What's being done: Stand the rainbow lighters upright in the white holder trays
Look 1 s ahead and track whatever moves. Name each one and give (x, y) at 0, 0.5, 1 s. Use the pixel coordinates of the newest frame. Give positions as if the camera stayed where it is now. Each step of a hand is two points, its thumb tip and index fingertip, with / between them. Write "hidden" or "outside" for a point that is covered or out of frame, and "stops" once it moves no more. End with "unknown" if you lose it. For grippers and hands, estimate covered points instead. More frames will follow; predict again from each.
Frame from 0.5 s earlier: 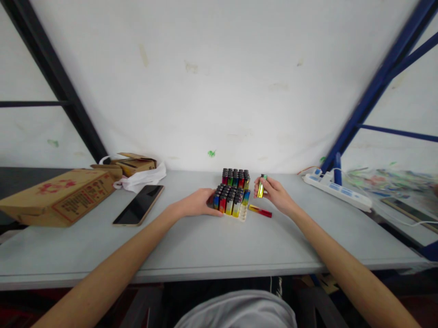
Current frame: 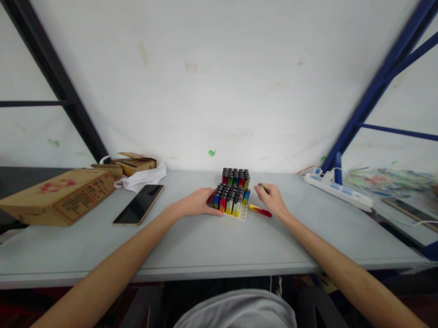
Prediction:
green-yellow gradient lighter: (264, 190) (260, 188) (248, 197)
right hand: (254, 185)/(263, 197) (253, 184)/(255, 194) (248, 195)/(257, 203)

